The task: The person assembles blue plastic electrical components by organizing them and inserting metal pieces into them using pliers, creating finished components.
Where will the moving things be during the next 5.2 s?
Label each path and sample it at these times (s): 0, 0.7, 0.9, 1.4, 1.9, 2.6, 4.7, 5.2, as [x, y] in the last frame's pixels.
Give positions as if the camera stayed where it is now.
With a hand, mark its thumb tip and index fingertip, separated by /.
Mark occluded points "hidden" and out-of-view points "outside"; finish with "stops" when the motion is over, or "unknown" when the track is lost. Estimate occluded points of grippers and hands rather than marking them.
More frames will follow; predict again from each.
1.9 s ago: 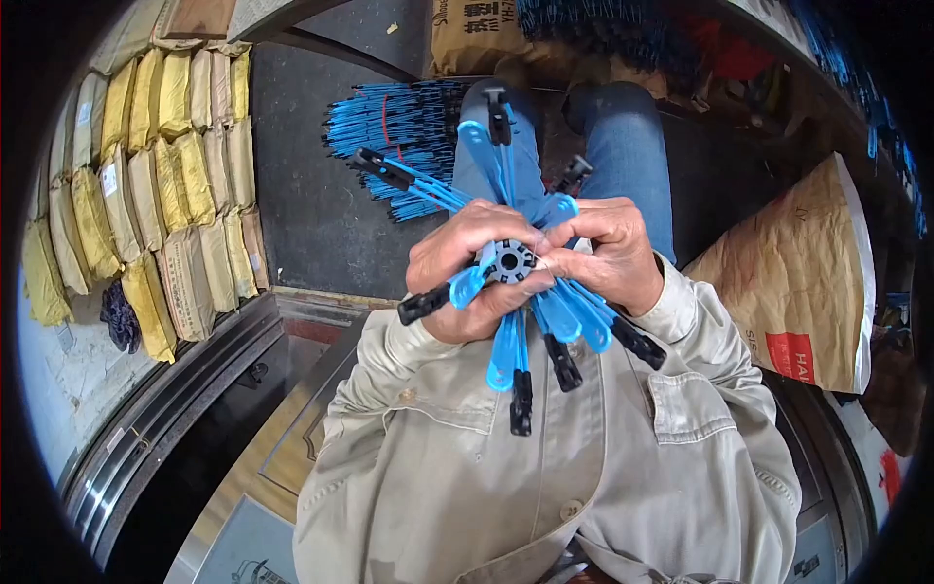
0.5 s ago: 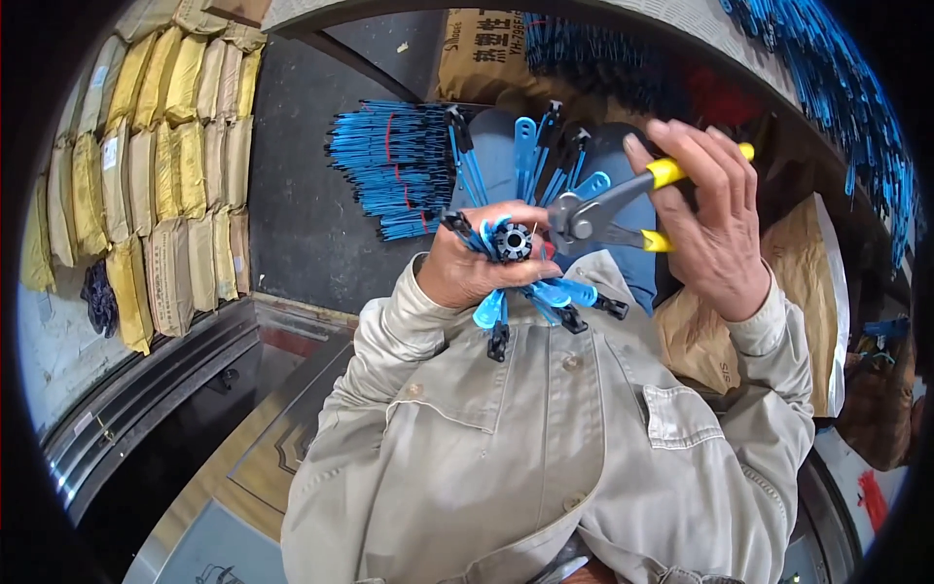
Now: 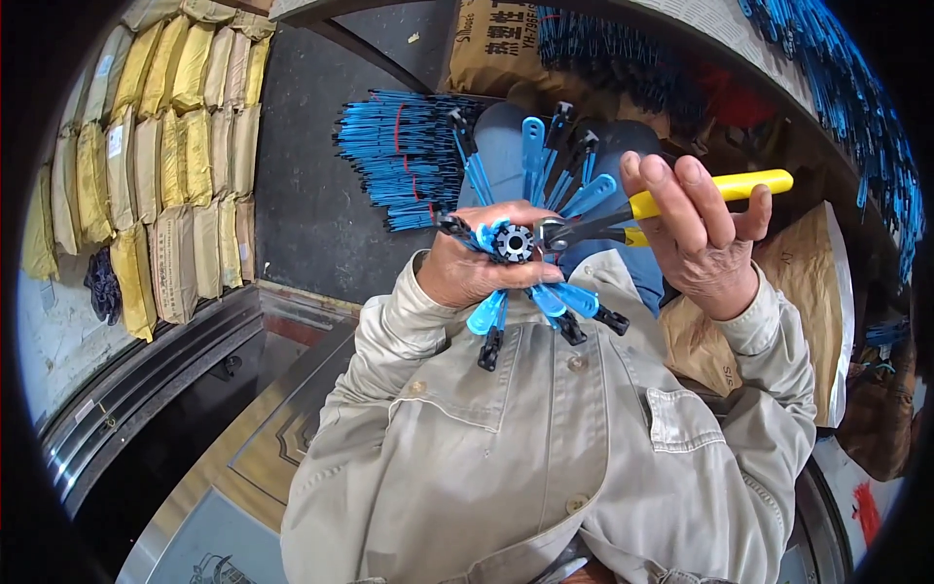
blue umbrella rib assembly with round hub: [514, 244] [511, 241] [511, 248] [529, 267] [512, 256] [511, 266] [438, 136] outside
yellow-handled pliers: [635, 222] [619, 235] [613, 242] [633, 299] [620, 296] [620, 304] [679, 75] outside
left hand: [553, 285]/[553, 228] [559, 280]/[549, 220] [557, 294]/[551, 224] [567, 338]/[586, 247] [551, 328]/[566, 237] [545, 341]/[567, 258] [451, 134]/[454, 108] outside
right hand: [638, 179]/[632, 184] [631, 212]/[619, 191] [626, 226]/[617, 206] [655, 325]/[658, 281] [658, 353]/[633, 291] [668, 351]/[631, 298] [677, 163]/[699, 138] [661, 1]/outside

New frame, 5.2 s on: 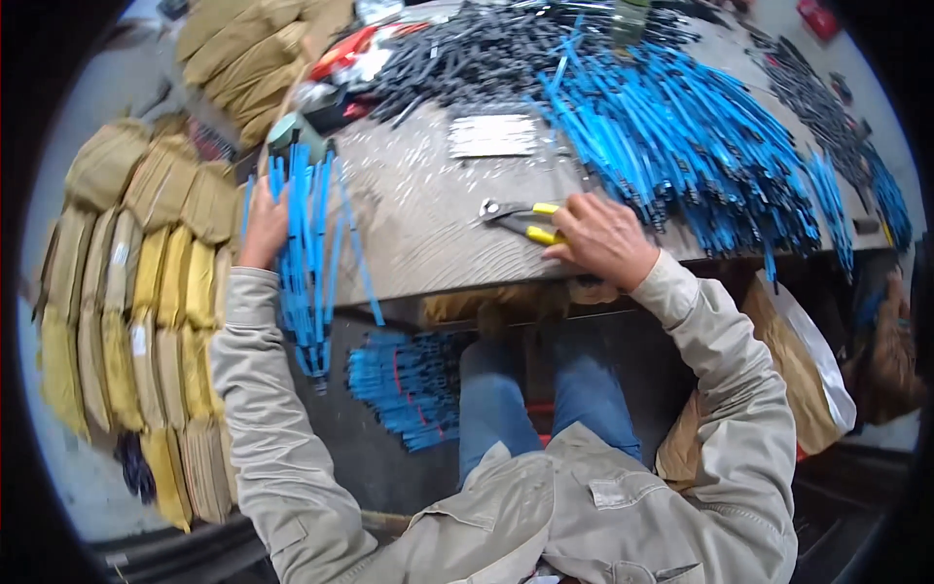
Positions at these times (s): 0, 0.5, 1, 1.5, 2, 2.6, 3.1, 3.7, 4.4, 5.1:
blue umbrella rib assembly with round hub: [306, 248] [345, 216] [329, 224] stops
bunch of blue ribs with black tips: hidden [581, 105] [586, 101] [467, 236] [422, 282] [408, 300] [444, 323] [447, 350] [448, 329] [450, 393]
blue folding rib: hidden hidden hidden hidden hidden [592, 62] [588, 164] [552, 285] [502, 324] hidden
left hand: [293, 184]/[287, 173] [345, 166]/[328, 150] [466, 183]/[461, 167] [423, 219]/[422, 199] [369, 228]/[376, 216] [367, 280]/[380, 267] [398, 256]/[421, 238] [407, 287]/[431, 263] [430, 282]/[433, 259] [411, 349]/[435, 331]
right hand: [561, 241]/[573, 221] [571, 137]/[590, 135] [596, 120]/[604, 137] [535, 296]/[540, 281] [575, 133]/[577, 140] [581, 59]/[586, 66] [642, 237]/[636, 211] [602, 381]/[595, 354] [589, 382]/[566, 379] [602, 138]/[617, 140]

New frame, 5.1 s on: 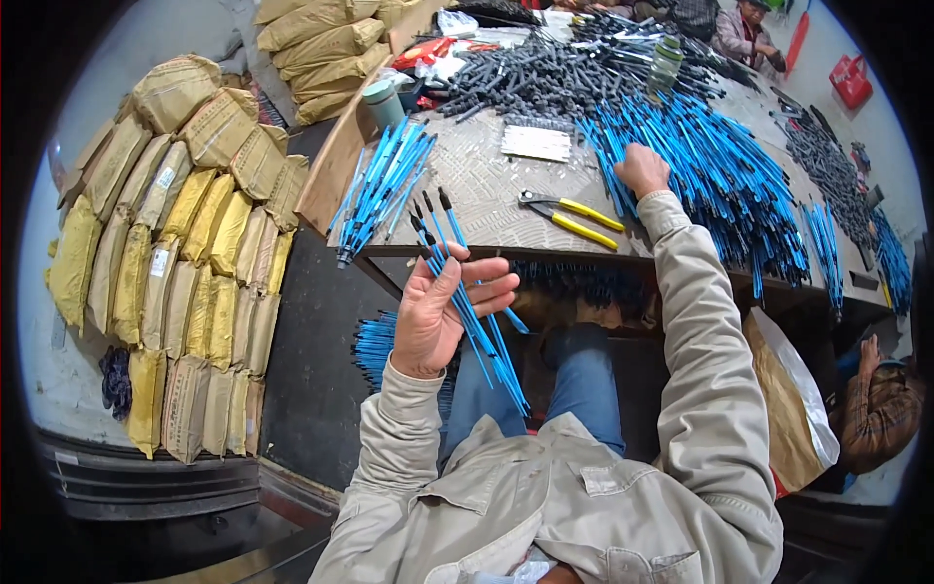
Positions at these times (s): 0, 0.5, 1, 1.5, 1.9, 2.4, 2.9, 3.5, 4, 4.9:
bunch of blue ribs with black tips: [467, 307] [504, 319] [443, 277] [478, 276] [486, 292] [493, 301] [488, 301] [507, 307] [516, 264] [478, 282]
blue folding rib: hidden [619, 144] [603, 153] [506, 292] hidden hidden hidden hidden hidden hidden
blue folding rib: hidden hidden hidden hidden hidden hidden [614, 153] [661, 109] [566, 230] hidden
left hand: [444, 261]/[466, 252] [497, 265]/[516, 273] [404, 220]/[430, 216] [439, 225]/[466, 217] [469, 223]/[466, 234] [470, 259]/[490, 254] [484, 266]/[502, 274] [511, 274]/[531, 280] [507, 230]/[527, 223] [474, 250]/[499, 256]
right hand: [618, 161]/[631, 164] [631, 150]/[630, 164] [638, 216]/[628, 230] [553, 351]/[539, 365] [522, 336]/[519, 334] [595, 152]/[594, 153] [608, 134]/[610, 141] [651, 51]/[654, 44] [589, 277]/[591, 258] [611, 141]/[619, 140]

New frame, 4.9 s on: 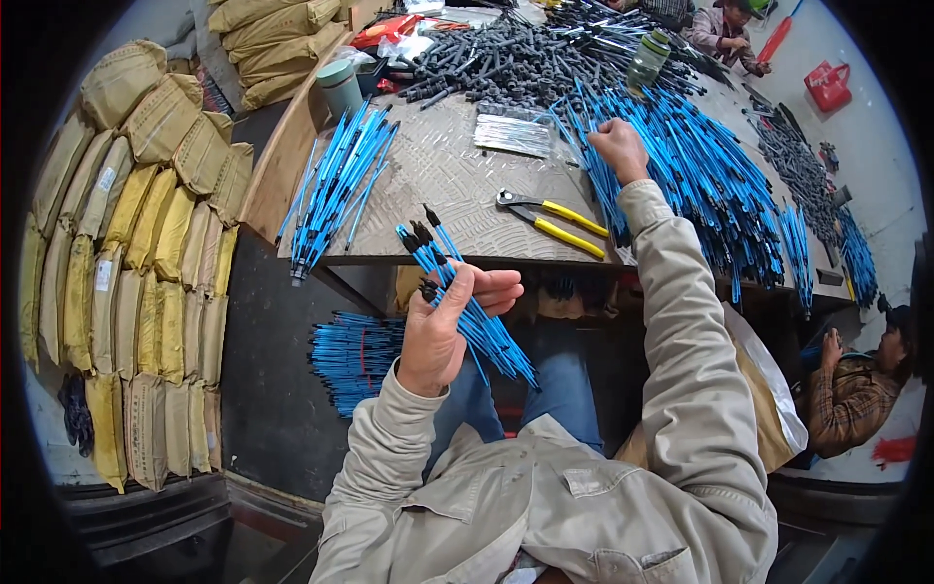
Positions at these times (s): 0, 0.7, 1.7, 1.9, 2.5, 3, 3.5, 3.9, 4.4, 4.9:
bunch of blue ribs with black tips: [467, 304] [466, 273] [484, 299] [498, 312] [492, 289] [496, 302] [490, 308] [499, 277] [504, 299] [550, 339]
blue folding rib: [598, 153] [594, 284] hidden hidden hidden hidden hidden hidden hidden hidden
blue folding rib: hidden hidden [618, 132] [614, 122] [558, 238] hidden hidden hidden hidden hidden
blue folding rib: hidden hidden hidden hidden hidden [623, 149] [625, 138] [561, 258] [532, 277] hidden
left hand: [461, 267]/[489, 272] [462, 224]/[487, 215] [486, 284]/[502, 271] [511, 287]/[524, 276] [483, 249]/[494, 232] [502, 267]/[501, 253] [509, 286]/[516, 272] [497, 240]/[502, 220] [513, 274]/[515, 258] [579, 370]/[586, 352]
right hand: [594, 133]/[601, 132] [653, 285]/[664, 276] [611, 125]/[621, 124] [608, 98]/[615, 102] [573, 266]/[583, 264] [607, 135]/[612, 140] [616, 120]/[623, 126] [582, 220]/[600, 219] [540, 311]/[551, 300] [592, 318]/[526, 314]

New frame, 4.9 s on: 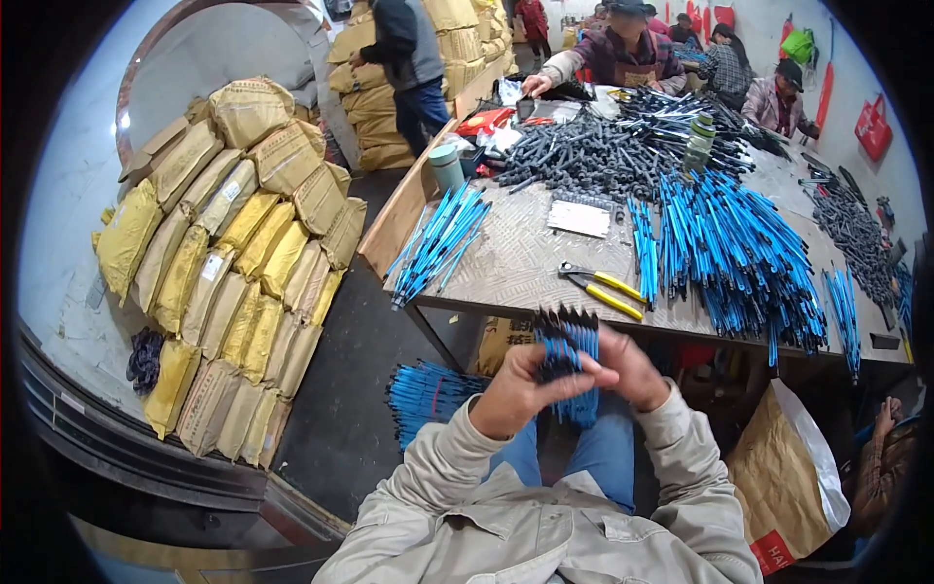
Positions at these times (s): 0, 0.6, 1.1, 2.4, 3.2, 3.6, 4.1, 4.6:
yellow-handled pliers: [600, 286] [600, 286] [600, 286] [600, 286] [600, 286] [608, 277] [609, 254] [609, 254]
bunch of blue ribs with black tips: [569, 362] [561, 392] [528, 367] [526, 302] [531, 303] stops
left hand: [585, 383]/[592, 369] [587, 443]/[601, 419] [545, 401]/[573, 371] [536, 320]/[542, 309] [540, 309]/[547, 303] stops
right hand: [603, 348]/[561, 351] [598, 410]/[534, 392] [572, 463]/[524, 444] [587, 218]/[588, 215] [588, 255]/[591, 249] [596, 285]/[604, 271] [590, 291]/[579, 283] [592, 294]/[570, 272]

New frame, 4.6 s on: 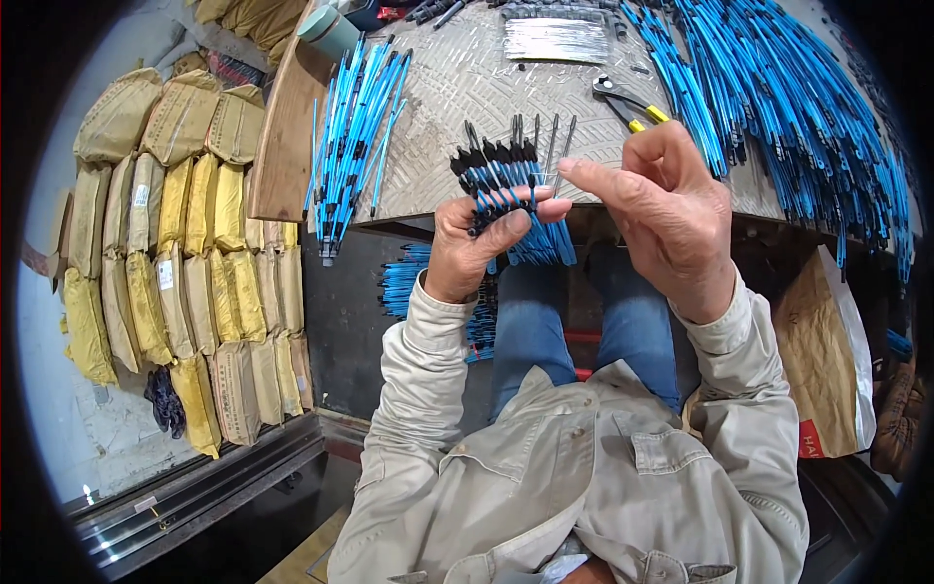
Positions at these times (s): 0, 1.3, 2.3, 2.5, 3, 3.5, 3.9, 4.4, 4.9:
thin metal wire: [552, 171] [514, 177] [507, 176] [513, 172] [509, 172] [512, 175] [489, 164] [493, 172] [495, 182]
left hand: [526, 218]/[540, 192] [526, 218]/[544, 192] [520, 213]/[539, 187] [520, 212]/[542, 187] [517, 210]/[542, 189] [523, 213]/[545, 196] [529, 219]/[547, 206] [510, 210]/[548, 200] [512, 215]/[551, 214]
right hand: [619, 188]/[574, 164] [583, 186]/[543, 162] [572, 182]/[545, 161] [575, 187]/[547, 161] [580, 186]/[546, 162] [567, 202]/[551, 175] [574, 198]/[519, 156] [589, 202]/[521, 166] [581, 195]/[514, 167]

